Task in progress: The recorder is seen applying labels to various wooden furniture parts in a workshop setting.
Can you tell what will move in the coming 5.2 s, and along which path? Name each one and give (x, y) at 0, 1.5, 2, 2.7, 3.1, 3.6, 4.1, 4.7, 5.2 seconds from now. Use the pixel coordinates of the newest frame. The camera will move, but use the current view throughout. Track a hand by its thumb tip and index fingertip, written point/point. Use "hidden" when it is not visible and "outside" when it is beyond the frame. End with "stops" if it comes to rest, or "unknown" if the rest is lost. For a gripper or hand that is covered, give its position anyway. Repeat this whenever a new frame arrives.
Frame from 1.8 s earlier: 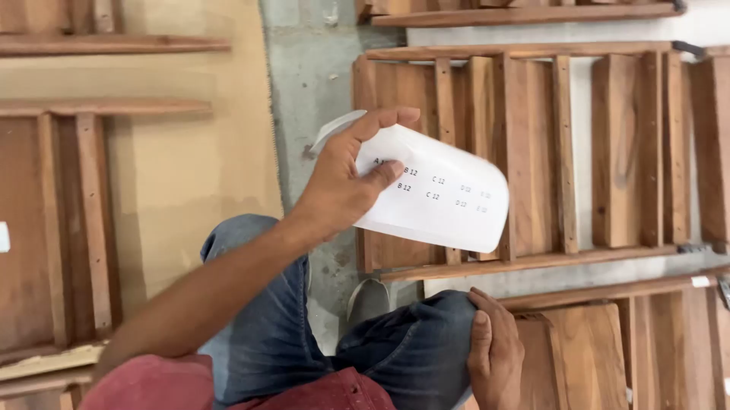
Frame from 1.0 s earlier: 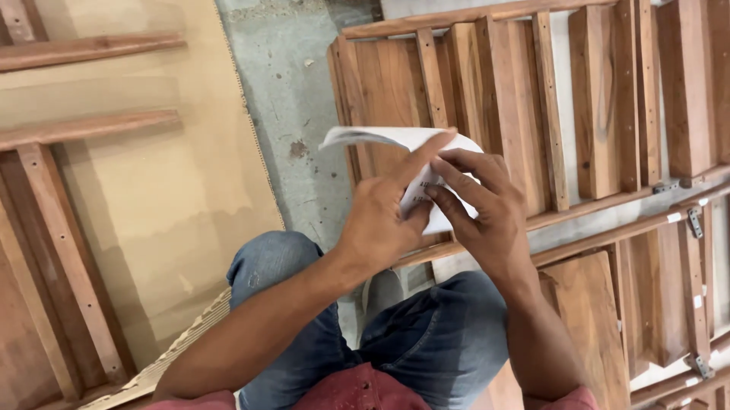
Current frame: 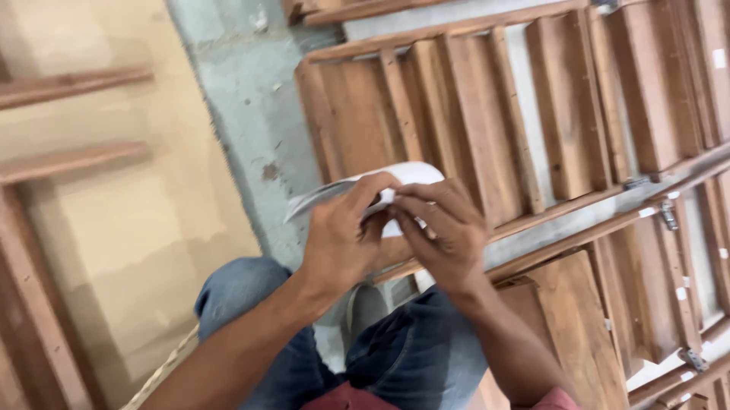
white sheet of printed labels: (386, 188) (88, 237) (128, 181) (102, 206) (103, 208) (100, 215) (107, 216) (102, 222) (107, 230)
small white A12 label: (387, 196) (335, 167) (304, 198) (332, 178) (330, 181) (331, 181) (337, 179) (341, 183) (337, 186)
small white A12 label: hidden (67, 257) (105, 213) (92, 231) (90, 238) (88, 245) (91, 248) (86, 257) (91, 262)
small white B12 label: hidden hidden (116, 178) (100, 198) (102, 204) (101, 212) (105, 215) (101, 223) (105, 229)
left hand: (389, 209)/(394, 178) (93, 257)/(33, 271) (112, 220)/(65, 226) (101, 225)/(61, 237) (103, 235)/(64, 247) (97, 238)/(64, 253) (103, 243)/(73, 252) (94, 249)/(60, 258) (101, 257)/(68, 272)
right hand: (397, 207)/(397, 192) (342, 178)/(350, 174) (308, 199)/(314, 200) (334, 182)/(352, 167) (333, 186)/(334, 194) (333, 184)/(335, 194) (340, 181)/(342, 191) (341, 189)/(354, 196) (339, 194)/(351, 194)

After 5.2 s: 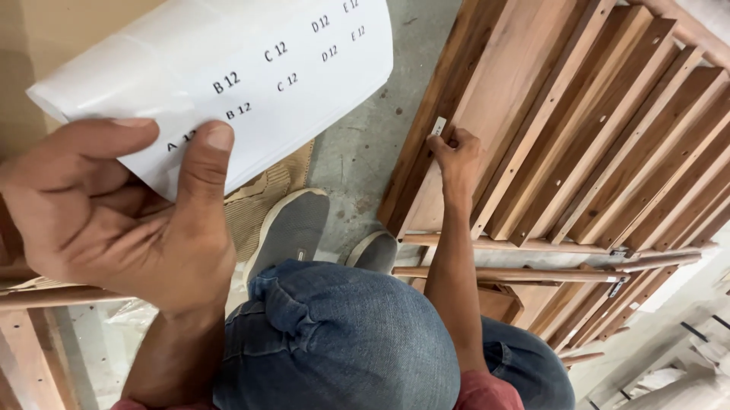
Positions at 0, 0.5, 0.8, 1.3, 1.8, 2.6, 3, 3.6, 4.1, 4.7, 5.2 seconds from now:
white sheet of printed labels: (228, 85) (232, 93) (241, 98) (388, 158) (546, 217) (582, 256) (579, 244) (596, 241) (606, 212) (649, 273) (624, 274)
small white A12 label: (180, 140) (181, 156) (198, 158) (321, 232) (579, 324) (617, 320) (625, 310) (637, 295) (635, 256) (727, 341) hidden
small white B12 label: (226, 82) (232, 92) (252, 98) (383, 167) (559, 235) hidden hidden (590, 253) (600, 218) (657, 267) hidden
left hand: (201, 138)/(128, 141) (201, 156)/(131, 153) (229, 142)/(158, 148) (353, 186)/(276, 134) (505, 282)/(584, 220) (518, 275)/(629, 245) (525, 269)/(639, 241) (545, 266)/(627, 223) (559, 248)/(646, 190) (601, 266)/(700, 254) (594, 276)/(706, 280)
right hand: (434, 136)/(443, 144) (433, 132)/(443, 142) (445, 110)/(440, 143) (533, 117)/(550, 70) (601, 219)/(666, 155) (531, 285)/(583, 284) (524, 268)/(562, 267) (490, 143)/(539, 127) (507, 170)/(501, 115) (605, 400)/(593, 381) (608, 276)/(654, 277)

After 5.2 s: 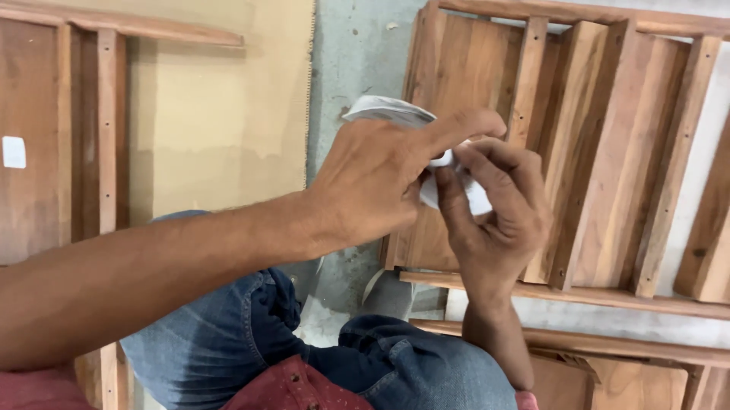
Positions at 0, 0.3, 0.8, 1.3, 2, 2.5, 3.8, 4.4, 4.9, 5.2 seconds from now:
white sheet of printed labels: (439, 154) (435, 121) (440, 165) (425, 146) (418, 130) (423, 125) (435, 139) (422, 134) (393, 131) (436, 131)
small white B12 label: hidden hidden hidden (438, 151) (431, 133) (435, 129) (445, 143) (430, 141) (403, 134) (453, 133)
left hand: (437, 175)/(491, 126) (455, 165)/(517, 119) (453, 187)/(482, 118) (398, 154)/(446, 80) (392, 136)/(436, 57) (389, 132)/(432, 51) (394, 149)/(441, 65) (379, 153)/(414, 70) (352, 135)/(378, 50) (398, 136)/(439, 48)
right hand: (442, 168)/(462, 146) (445, 175)/(467, 156) (455, 204)/(470, 201) (526, 163)/(528, 161) (516, 162)/(535, 170) (524, 158)/(513, 155) (531, 214)/(535, 222) (591, 138)/(605, 147) (535, 287)/(565, 271) (415, 322)/(416, 317)

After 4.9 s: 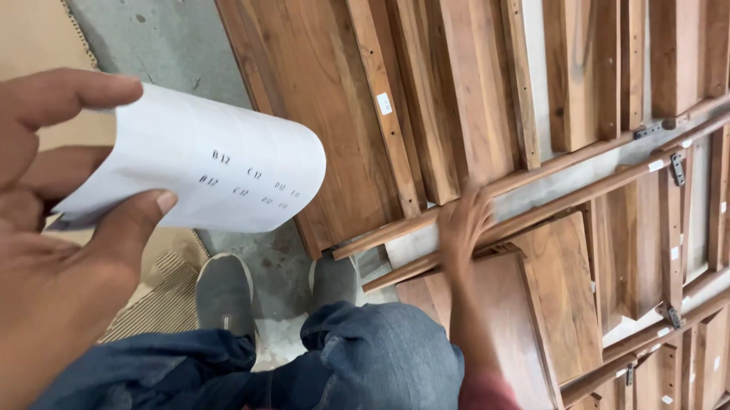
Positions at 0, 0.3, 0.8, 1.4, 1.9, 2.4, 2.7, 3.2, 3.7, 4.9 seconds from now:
white sheet of printed labels: (205, 159) (243, 149) (171, 151) (190, 126) (178, 126) (156, 130) (235, 129) (237, 191) (340, 171) (296, 220)
small white B12 label: (220, 157) (263, 142) (196, 134) (216, 131) (203, 125) (184, 128) (251, 113) (232, 167) (323, 211) hidden
left hand: (157, 186)/(114, 77) (204, 173)/(177, 53) (154, 177)/(98, 44) (153, 160)/(111, 66) (153, 152)/(112, 48) (125, 162)/(83, 51) (203, 139)/(191, 37) (200, 177)/(186, 99) (266, 236)/(231, 157) (316, 241)/(324, 216)
right hand: (453, 204)/(469, 179) (368, 289)/(367, 283) (376, 271)/(381, 262) (360, 131)/(389, 94) (435, 110)/(434, 69) (460, 214)/(456, 212) (419, 338)/(411, 322) (364, 351)/(345, 304) (443, 177)/(470, 94) (328, 221)/(333, 207)

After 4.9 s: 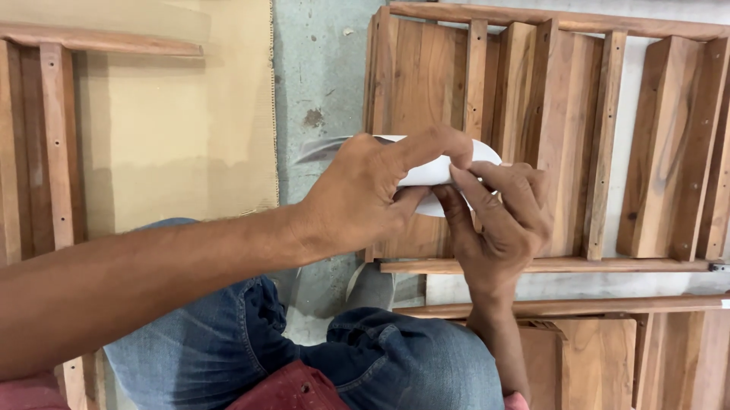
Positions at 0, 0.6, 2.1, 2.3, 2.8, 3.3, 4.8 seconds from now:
white sheet of printed labels: (424, 166) (418, 168) (403, 138) (404, 134) (408, 138) (412, 136) (427, 174)
small white B12 label: hidden (510, 164) (533, 145) stops
left hand: (433, 187)/(467, 152) (413, 181)/(427, 123) (391, 161)/(406, 111) (391, 159)/(408, 104) (396, 159)/(413, 104) (402, 157)/(421, 100) (405, 182)/(421, 126)
right hand: (436, 186)/(454, 167) (510, 172)/(515, 172) (533, 150)/(536, 157) (532, 153)/(544, 164) (530, 149)/(547, 161) (524, 153)/(535, 162) (517, 220)/(534, 203)

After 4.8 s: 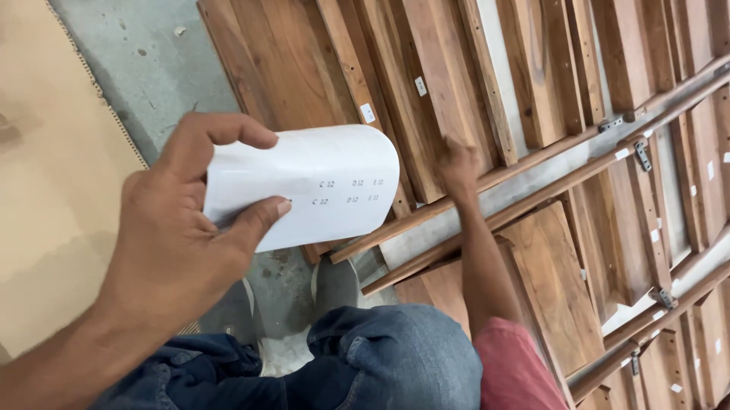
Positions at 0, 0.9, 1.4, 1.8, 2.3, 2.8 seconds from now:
white sheet of printed labels: (302, 184) (300, 94) (333, 103) (346, 101) (207, 49) (206, 130)
left hand: (284, 201)/(269, 138) (277, 106)/(239, 50) (306, 114)/(266, 40) (295, 113)/(282, 60) (177, 92)/(122, 13) (240, 168)/(181, 80)
right hand: (441, 158)/(449, 135) (457, 54)/(492, 54) (448, 88)/(450, 86) (425, 216)/(423, 201) (341, 79)/(337, 18) (253, 144)/(220, 73)

